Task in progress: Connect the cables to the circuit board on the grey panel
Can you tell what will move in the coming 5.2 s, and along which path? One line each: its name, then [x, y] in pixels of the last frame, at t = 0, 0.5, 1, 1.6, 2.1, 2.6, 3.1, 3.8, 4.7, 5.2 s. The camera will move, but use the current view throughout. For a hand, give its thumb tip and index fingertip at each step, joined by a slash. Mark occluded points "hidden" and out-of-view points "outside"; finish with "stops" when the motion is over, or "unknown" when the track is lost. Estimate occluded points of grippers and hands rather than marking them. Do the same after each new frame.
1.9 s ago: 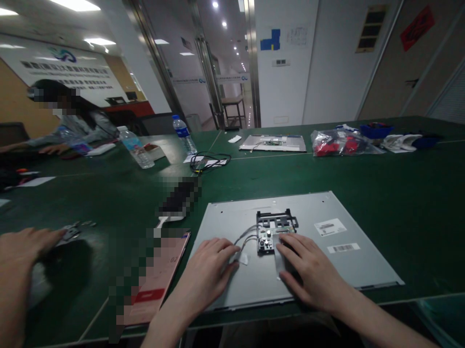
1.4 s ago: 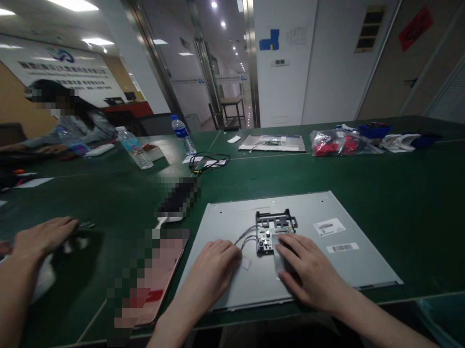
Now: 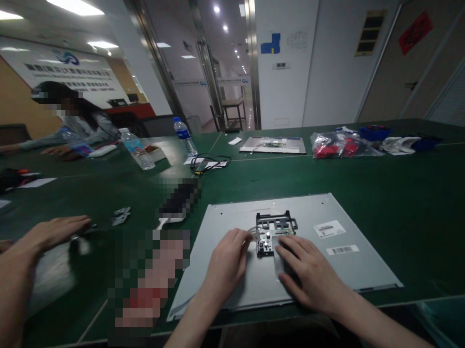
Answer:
left hand: [244, 245]/[253, 243] [245, 245]/[252, 246] [247, 246]/[256, 241] [245, 250]/[257, 242] [247, 249]/[259, 237] [248, 246]/[258, 237] [243, 250]/[257, 244] [249, 252]/[264, 241] [245, 251]/[262, 240] [250, 248]/[260, 238]

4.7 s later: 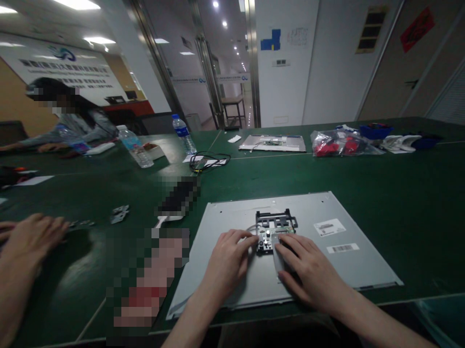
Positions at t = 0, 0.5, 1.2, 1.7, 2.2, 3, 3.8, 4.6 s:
grey wire cable with white connectors: [248, 229] [249, 229] [248, 230] [248, 229] [229, 259] stops
flat grey ribbon cable: [277, 256] [277, 256] [277, 256] [277, 256] [277, 253] [278, 253] [276, 248] [276, 246]
left hand: [245, 250]/[261, 239] [249, 247]/[259, 237] [245, 248]/[260, 239] [249, 249]/[263, 239] [277, 300]/[284, 283] [288, 302]/[285, 282] [286, 281]/[289, 273] [287, 282]/[288, 277]

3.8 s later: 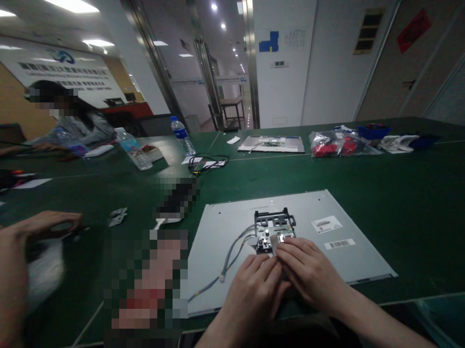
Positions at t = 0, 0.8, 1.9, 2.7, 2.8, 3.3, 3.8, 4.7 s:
left hand: [285, 281]/[288, 273] [286, 282]/[288, 277] [288, 283]/[287, 282] [288, 281]/[286, 282] [287, 281]/[288, 279] [284, 281]/[289, 272] [285, 279]/[288, 270] [282, 273]/[282, 246]

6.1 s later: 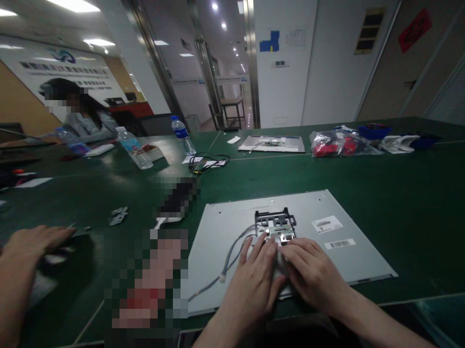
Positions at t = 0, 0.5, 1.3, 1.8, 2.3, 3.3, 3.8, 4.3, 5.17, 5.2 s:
left hand: [279, 276]/[282, 246] [280, 275]/[283, 247] [279, 275]/[283, 245] [281, 275]/[282, 245] [275, 275]/[282, 244] [278, 276]/[283, 245] [275, 277]/[283, 245] [275, 277]/[283, 245] [271, 271]/[284, 244] [272, 271]/[284, 245]
right hand: [289, 266]/[277, 253] [286, 273]/[276, 264] [285, 275]/[276, 267] [285, 278]/[279, 276] [285, 280]/[277, 277] [284, 275]/[275, 265] [284, 278]/[274, 268] [286, 279]/[274, 268] [284, 278]/[275, 272] [285, 278]/[275, 272]

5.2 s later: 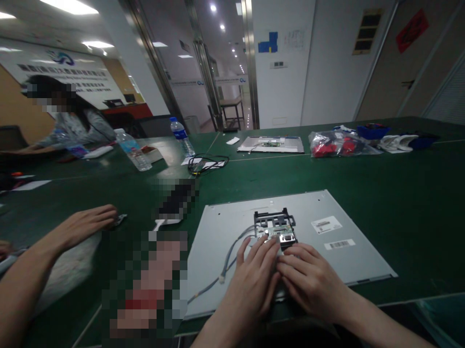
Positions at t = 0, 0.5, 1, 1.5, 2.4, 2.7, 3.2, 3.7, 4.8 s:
grey wire cable with white connectors: [227, 260] [227, 260] [246, 232] [246, 232] [247, 231] [227, 261] stops
left hand: [272, 272]/[284, 246] [254, 259]/[257, 246] [247, 258]/[261, 242] [247, 256]/[262, 241] [247, 253]/[260, 240] [257, 260]/[271, 248] [261, 273]/[282, 250] stops

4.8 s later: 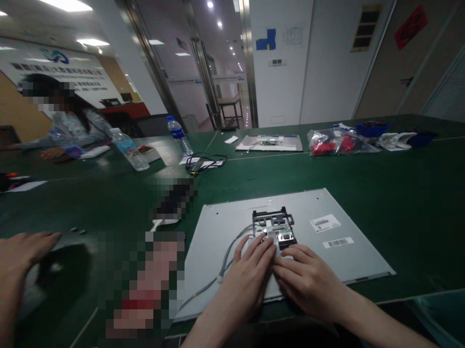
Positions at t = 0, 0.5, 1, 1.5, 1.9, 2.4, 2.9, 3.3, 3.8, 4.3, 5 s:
grey wire cable with white connectors: [225, 261] [225, 261] [225, 261] [225, 261] [225, 261] [225, 261] [225, 261] [225, 261] [225, 261] [244, 231] [244, 231]
left hand: [262, 272]/[280, 249] [260, 273]/[278, 248] [259, 273]/[277, 247] [260, 271]/[279, 249] [261, 269]/[278, 251] [263, 269]/[279, 256] [263, 269]/[279, 257] [264, 269]/[278, 256] [263, 266]/[275, 254] [249, 252]/[252, 242] [252, 254]/[252, 244]

